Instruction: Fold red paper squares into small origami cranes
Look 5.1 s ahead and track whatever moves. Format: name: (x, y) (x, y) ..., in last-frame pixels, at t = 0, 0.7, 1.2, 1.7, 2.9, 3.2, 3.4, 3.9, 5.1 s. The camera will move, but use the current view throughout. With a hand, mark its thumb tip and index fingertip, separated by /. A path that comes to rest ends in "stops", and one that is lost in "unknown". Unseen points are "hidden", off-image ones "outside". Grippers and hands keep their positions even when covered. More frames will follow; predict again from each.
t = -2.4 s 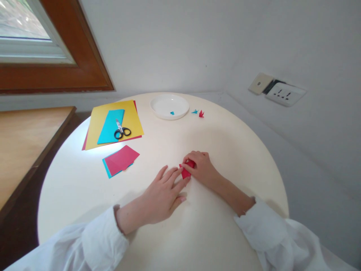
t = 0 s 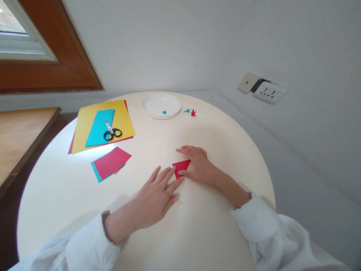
small folded red origami paper: (180, 167) (181, 168) (181, 170) (181, 168) (179, 168) (177, 170) (176, 172) (176, 172) (171, 169)
left hand: (178, 197)/(184, 179) (177, 197)/(186, 183) (176, 197)/(186, 183) (175, 196)/(185, 183) (176, 197)/(182, 187) (174, 187)/(174, 184) (173, 184)/(173, 177) (172, 180)/(172, 176) (167, 171)/(169, 174)
right hand: (179, 172)/(176, 152) (181, 170)/(178, 150) (187, 158)/(186, 145) (179, 176)/(178, 150) (178, 169)/(177, 158) (179, 171)/(176, 162) (177, 177)/(172, 169) (175, 176)/(171, 170) (175, 169)/(173, 172)

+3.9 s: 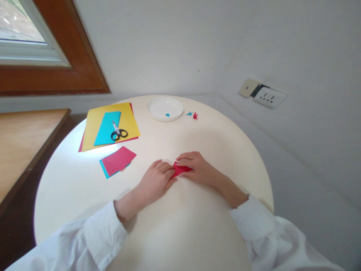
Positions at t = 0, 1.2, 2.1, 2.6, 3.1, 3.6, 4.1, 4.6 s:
small folded red origami paper: (180, 169) (175, 166) (175, 164) (176, 167) (186, 156) (179, 167) (175, 164) (175, 161)
left hand: (176, 177)/(176, 174) (172, 168)/(173, 171) (169, 163)/(171, 168) (172, 165)/(169, 174) (166, 162)/(167, 165) (174, 175)/(178, 166) (172, 172)/(173, 164) (174, 170)/(173, 162)
right hand: (179, 174)/(175, 167) (179, 166)/(177, 170) (177, 158)/(178, 161) (176, 159)/(179, 163) (191, 149)/(191, 153) (178, 158)/(181, 161) (179, 156)/(171, 155) (177, 169)/(170, 153)

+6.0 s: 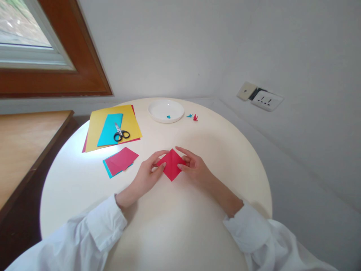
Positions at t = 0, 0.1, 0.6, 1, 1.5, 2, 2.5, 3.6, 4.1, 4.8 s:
small folded red origami paper: (172, 164) (173, 164) (174, 162) (174, 163) (176, 167) (180, 169) stops
left hand: (167, 164)/(169, 153) (167, 165)/(171, 157) (164, 169)/(172, 162) (168, 169)/(173, 164) (166, 175)/(173, 172) (169, 188)/(183, 180) (170, 192)/(184, 181) (174, 194)/(182, 184) (176, 188)/(184, 181) (177, 193)/(183, 178)
right hand: (177, 166)/(174, 148) (178, 165)/(175, 148) (185, 163)/(175, 159) (181, 165)/(176, 166) (182, 169)/(178, 172) (183, 166)/(183, 169) (182, 165)/(182, 169) (179, 164)/(181, 168) stops

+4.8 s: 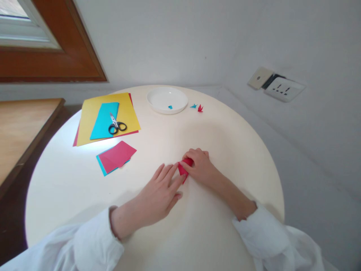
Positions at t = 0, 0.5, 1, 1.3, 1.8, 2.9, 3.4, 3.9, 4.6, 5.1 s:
left hand: (180, 194)/(186, 176) (180, 192)/(186, 175) (179, 194)/(188, 179) (178, 194)/(189, 180) (175, 201)/(187, 191) (178, 202)/(187, 184) stops
right hand: (181, 162)/(183, 165) (181, 162)/(183, 165) (181, 161)/(183, 165) (181, 162)/(183, 166) (181, 162)/(184, 166) (184, 164)/(185, 154) (200, 150)/(195, 147) (184, 168)/(185, 145) (187, 162)/(187, 144) (191, 159)/(191, 144)

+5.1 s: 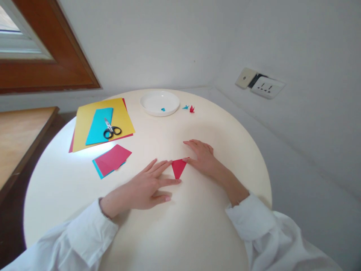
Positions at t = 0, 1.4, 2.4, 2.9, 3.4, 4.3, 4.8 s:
small folded red origami paper: (179, 167) (175, 164) (164, 165) (166, 160) (168, 160) (166, 160) (163, 157)
left hand: (170, 198)/(181, 182) (164, 169)/(168, 170) (152, 162)/(160, 163) (154, 162)/(160, 156) (162, 164)/(162, 162) (164, 163)/(160, 164) (164, 158)/(161, 163)
right hand: (184, 157)/(184, 144) (183, 163)/(179, 170) (176, 163)/(171, 164) (179, 160)/(172, 160) (175, 163)/(172, 162) (166, 165)/(170, 155) (163, 161)/(168, 155)

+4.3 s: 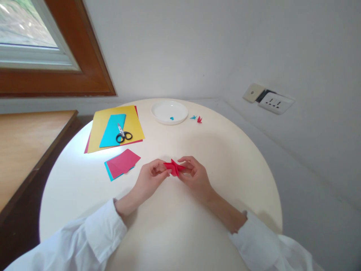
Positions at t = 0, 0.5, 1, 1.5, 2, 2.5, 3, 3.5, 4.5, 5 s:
small folded red origami paper: (174, 168) (171, 164) stops
left hand: (172, 170)/(168, 171) (172, 165)/(169, 170) (169, 166)/(167, 167) (167, 164)/(164, 166) stops
right hand: (174, 172)/(178, 163) (171, 169)/(176, 163) (172, 168)/(176, 160) (176, 168)/(173, 165) (171, 171)/(171, 164) (175, 164)/(175, 166) stops

